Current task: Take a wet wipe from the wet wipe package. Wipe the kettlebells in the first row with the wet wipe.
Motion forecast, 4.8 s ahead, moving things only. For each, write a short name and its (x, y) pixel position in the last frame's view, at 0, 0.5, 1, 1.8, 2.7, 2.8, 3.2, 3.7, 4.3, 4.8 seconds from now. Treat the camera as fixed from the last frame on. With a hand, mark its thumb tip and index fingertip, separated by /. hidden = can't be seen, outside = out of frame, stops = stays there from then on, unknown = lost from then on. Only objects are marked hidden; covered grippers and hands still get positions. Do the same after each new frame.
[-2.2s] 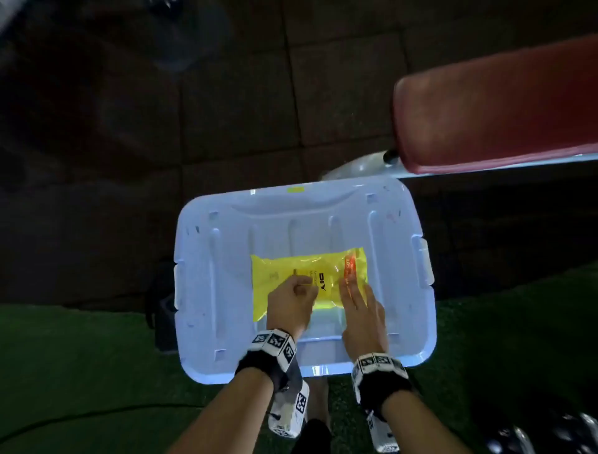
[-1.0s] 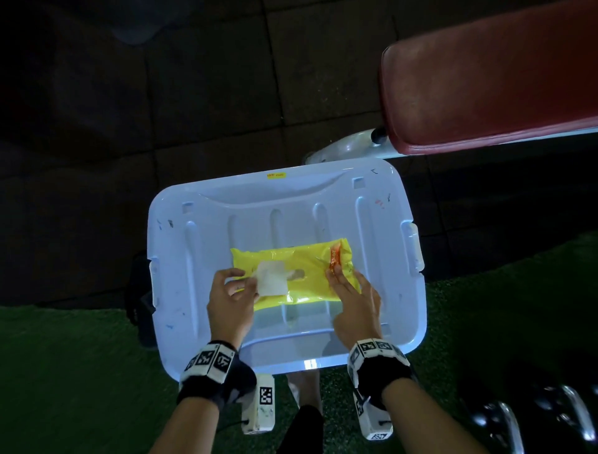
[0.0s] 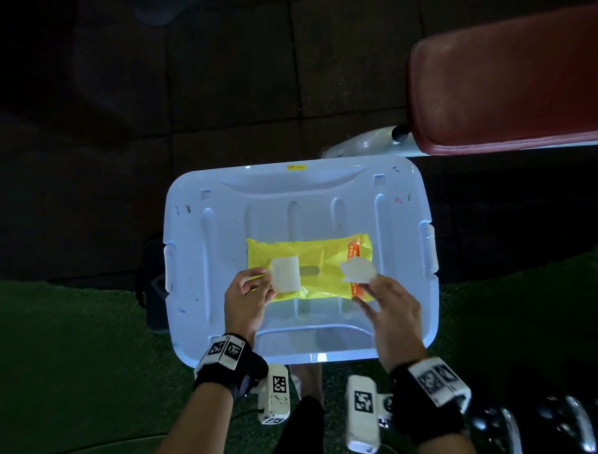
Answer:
white wet wipe: (358, 271) (345, 276) (402, 314) outside (521, 449) outside outside outside outside (483, 434)
left hand: (266, 278)/(264, 274) (323, 277)/(320, 267) (350, 298)/(328, 262) (452, 402)/(468, 397) (482, 434)/(489, 414) (481, 433)/(490, 414) (480, 432)/(490, 414) (478, 430)/(489, 416) (473, 420)/(469, 424) (481, 427)/(487, 430)
right hand: (373, 285)/(367, 282) (345, 287)/(346, 270) (396, 317)/(404, 301) outside outside/(524, 445) outside outside outside (482, 452)/outside outside

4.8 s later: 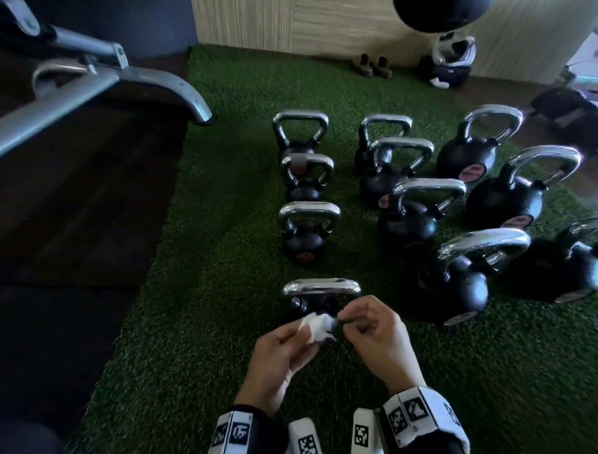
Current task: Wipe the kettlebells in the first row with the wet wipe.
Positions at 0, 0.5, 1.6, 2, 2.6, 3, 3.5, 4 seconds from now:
white wet wipe: (319, 328) (317, 280) (290, 295) (305, 270) (315, 270) (320, 269) (326, 297) (332, 321)
small black kettlebell with chrome handle: (319, 302) (332, 300) (326, 303) (324, 300) (325, 298) (327, 301) (329, 298) (325, 295)
left hand: (308, 329)/(315, 319) (311, 288)/(314, 270) (295, 305)/(300, 301) (309, 272)/(306, 271) (314, 270)/(311, 265) (321, 265)/(319, 261) (330, 297)/(326, 294) (335, 326)/(332, 316)
right hand: (350, 329)/(346, 317) (326, 304)/(338, 298) (334, 305)/(342, 306) (345, 345)/(335, 331) (320, 305)/(323, 298) stops

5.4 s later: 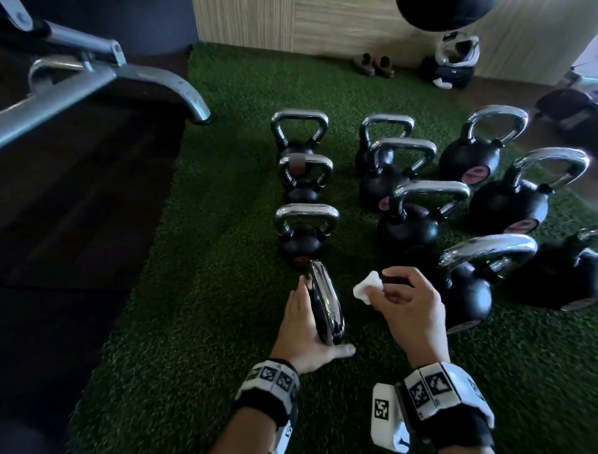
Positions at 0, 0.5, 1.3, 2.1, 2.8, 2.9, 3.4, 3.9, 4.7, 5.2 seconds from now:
white wet wipe: (368, 287) (337, 290) (335, 271) (326, 287) (319, 339) (321, 337) (320, 340) (325, 322) (312, 278) (343, 278)
left hand: (354, 352)/(305, 278) (332, 340)/(325, 279) (333, 340)/(325, 276) (329, 335)/(327, 276) (329, 341)/(330, 291) (331, 341)/(330, 296) (332, 344)/(330, 290) (324, 347)/(325, 291) (326, 348)/(321, 281) (304, 356)/(312, 290)
right hand: (368, 289)/(378, 279) (331, 282)/(329, 277) (330, 271)/(329, 261) (329, 287)/(322, 274) (322, 326)/(319, 327) (324, 327)/(320, 325) (318, 330)/(308, 326) (323, 314)/(314, 306) (330, 280)/(336, 279) (342, 276)/(341, 271)

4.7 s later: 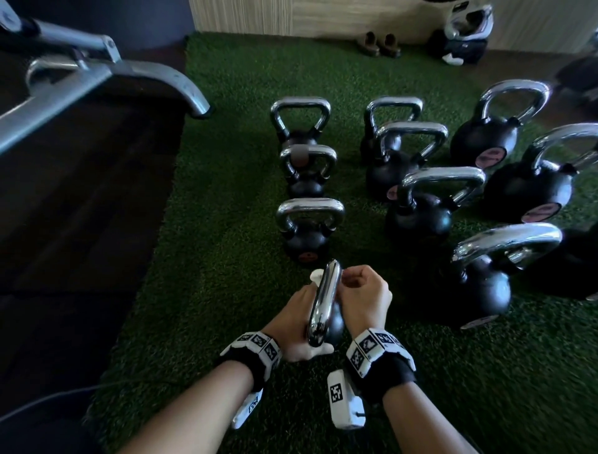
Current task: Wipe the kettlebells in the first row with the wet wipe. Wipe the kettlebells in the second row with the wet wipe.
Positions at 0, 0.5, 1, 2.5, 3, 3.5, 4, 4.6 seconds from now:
white wet wipe: (318, 277) (350, 277) (343, 269) (351, 186) (336, 189) (330, 198) (347, 212) (350, 218)
small black kettlebell with chrome handle: (325, 310) (325, 312) (325, 312) (306, 314) stops
left hand: (335, 349)/(327, 278) (312, 357)/(319, 287) (333, 328)/(321, 308) (267, 220)/(265, 214) (275, 243)/(265, 222) (309, 243)/(303, 222) (310, 239)/(303, 220) (286, 250)/(292, 233)
right hand: (336, 278)/(342, 277) (349, 274)/(348, 269) (340, 276)/(324, 264) (344, 191)/(342, 177) (330, 193)/(329, 180) (337, 207)/(331, 206) (343, 214)/(341, 205) (345, 221)/(347, 214)

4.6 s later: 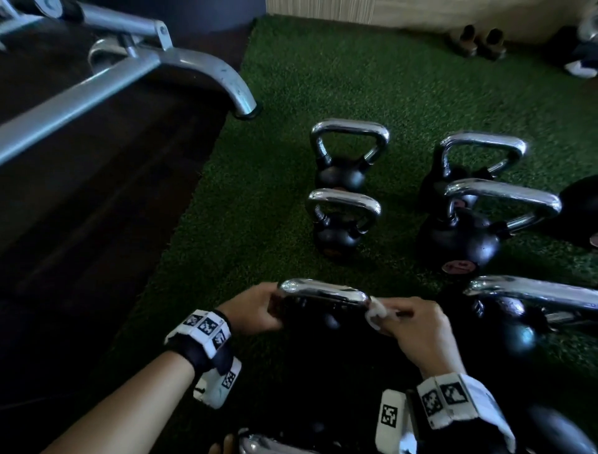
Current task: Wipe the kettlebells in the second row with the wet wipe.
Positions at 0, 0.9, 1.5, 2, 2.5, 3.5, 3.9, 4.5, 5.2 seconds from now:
white wet wipe: (377, 314) (316, 260) (311, 283) (284, 286) (296, 266) (318, 260) (311, 298) (302, 335) (310, 281)
left hand: (285, 328)/(300, 303) (307, 262)/(312, 240) (302, 301)/(304, 274) (274, 300)/(280, 313) (293, 277)/(300, 280) (315, 262)/(322, 261) (316, 294)/(316, 293) (308, 343)/(309, 339) (305, 290)/(310, 278)
right hand: (369, 314)/(374, 308) (374, 303)/(372, 284) (334, 321)/(342, 309) (335, 319)/(344, 309) (339, 343)/(338, 329) (320, 315)/(330, 289) (319, 317)/(328, 293) (321, 316)/(331, 291) (332, 277)/(320, 267)

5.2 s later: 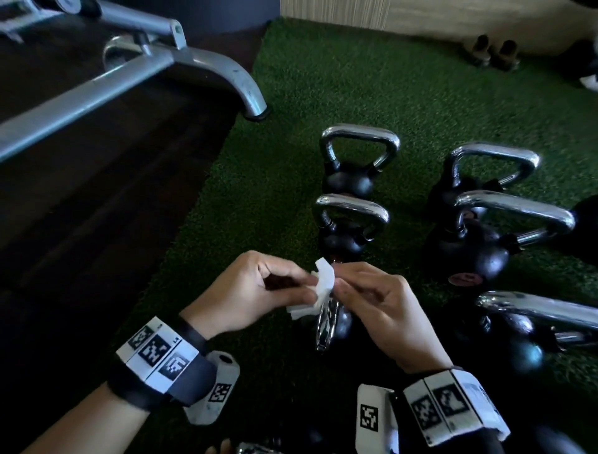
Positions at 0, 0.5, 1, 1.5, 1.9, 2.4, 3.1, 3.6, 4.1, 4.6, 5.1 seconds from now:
white wet wipe: (316, 288) (344, 269) (346, 288) (339, 261) (321, 263) (312, 308) (320, 327) (326, 304) (343, 280) (344, 293) (358, 277)
small black kettlebell with chrome handle: (328, 318) (328, 318) (330, 312) (326, 304) (320, 294) (312, 291) (320, 303) (321, 305) (324, 309) (328, 310) (324, 308)
left hand: (311, 298)/(315, 285) (306, 265)/(309, 274) (346, 352)/(330, 284) (337, 345)/(327, 278) (336, 336)/(336, 287) (329, 334)/(325, 325) (324, 348)/(336, 303) (324, 351)/(335, 301) (325, 353)/(330, 284) (328, 356)/(331, 286) (332, 345)/(329, 278)
right hand: (338, 286)/(327, 275) (346, 282)/(357, 268) (346, 280)/(342, 280) (344, 266)/(342, 255) (330, 268)/(325, 256) (315, 310)/(313, 300) (317, 317)/(307, 316) (320, 311)/(324, 302) (334, 281)/(343, 287) (346, 287)/(347, 292) (353, 287)/(332, 265)

